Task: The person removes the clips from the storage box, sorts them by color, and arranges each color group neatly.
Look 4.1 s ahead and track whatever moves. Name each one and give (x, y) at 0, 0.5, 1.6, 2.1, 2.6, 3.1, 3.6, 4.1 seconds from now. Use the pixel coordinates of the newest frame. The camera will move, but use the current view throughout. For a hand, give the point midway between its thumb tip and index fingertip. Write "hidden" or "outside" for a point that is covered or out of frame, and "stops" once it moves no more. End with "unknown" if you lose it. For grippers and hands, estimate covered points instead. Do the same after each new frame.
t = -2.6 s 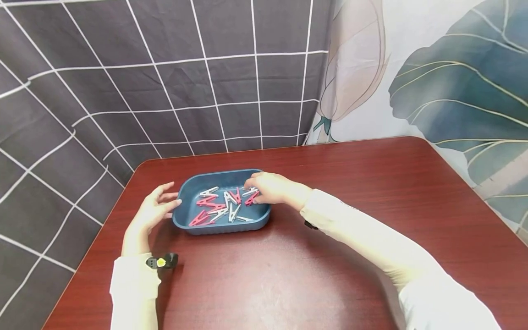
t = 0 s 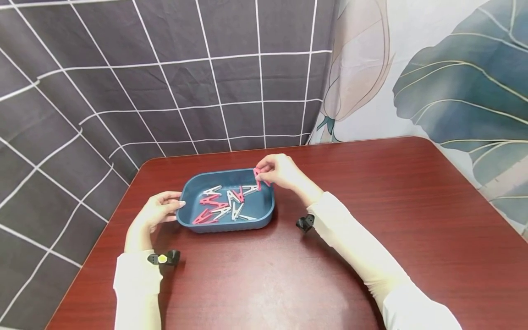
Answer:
pink clothespin: (260, 178) (288, 173) (297, 188) stops
right hand: (259, 174) (290, 169) (301, 181) (280, 175) (250, 196) (235, 215) stops

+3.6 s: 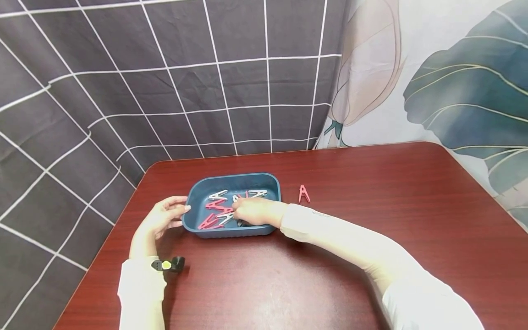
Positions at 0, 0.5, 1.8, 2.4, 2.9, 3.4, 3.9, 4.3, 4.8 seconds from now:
white clothespin: (240, 221) (240, 218) (270, 186) (294, 198) (303, 209) (308, 218) stops
right hand: (246, 222) (244, 220) (272, 183) (299, 195) (307, 208) (312, 217) (315, 211) (293, 185) (251, 208)

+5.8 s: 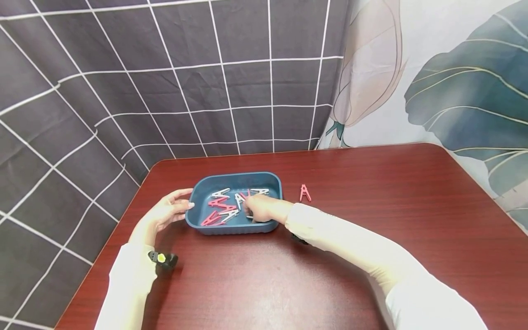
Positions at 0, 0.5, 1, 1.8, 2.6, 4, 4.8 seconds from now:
white clothespin: (253, 219) (255, 221) (260, 219) (260, 198) (299, 194) (330, 218) (331, 220)
right hand: (256, 221) (255, 217) (263, 214) (265, 197) (303, 193) (334, 216) (319, 189)

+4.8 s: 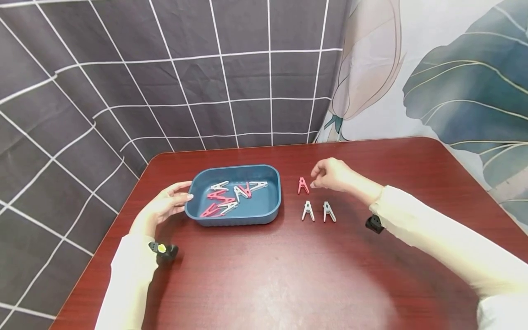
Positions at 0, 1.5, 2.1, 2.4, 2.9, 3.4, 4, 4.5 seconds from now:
white clothespin: (258, 185) (258, 185) (254, 188) (254, 187) (254, 182) (254, 179) (267, 175) (295, 180)
right hand: (317, 182) (260, 184) (261, 183) (262, 186) (257, 179) (258, 175) (273, 167) (300, 170)

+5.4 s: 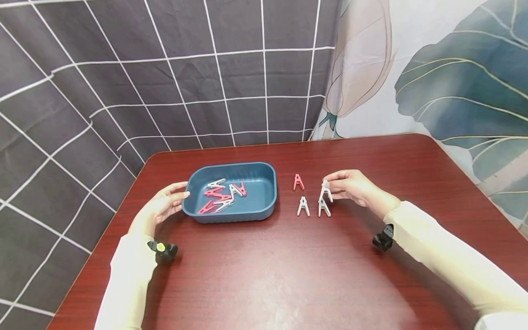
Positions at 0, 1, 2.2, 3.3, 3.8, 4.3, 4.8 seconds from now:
white clothespin: (326, 190) (340, 204) stops
right hand: (328, 183) (343, 198) (294, 163) (249, 178) (246, 183) (247, 189) (249, 189)

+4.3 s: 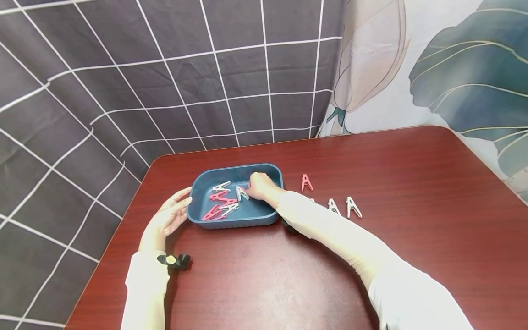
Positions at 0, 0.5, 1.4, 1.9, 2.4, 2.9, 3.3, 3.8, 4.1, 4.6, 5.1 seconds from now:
pink clothespin: (247, 192) (246, 192) (247, 188) (249, 187) (260, 179) (279, 174) (295, 172) (315, 173) (319, 178) (321, 182) (319, 182)
right hand: (252, 192) (254, 192) (251, 191) (253, 189) (264, 179) (285, 170) (302, 164) (319, 165) (323, 171) (323, 175) (322, 176)

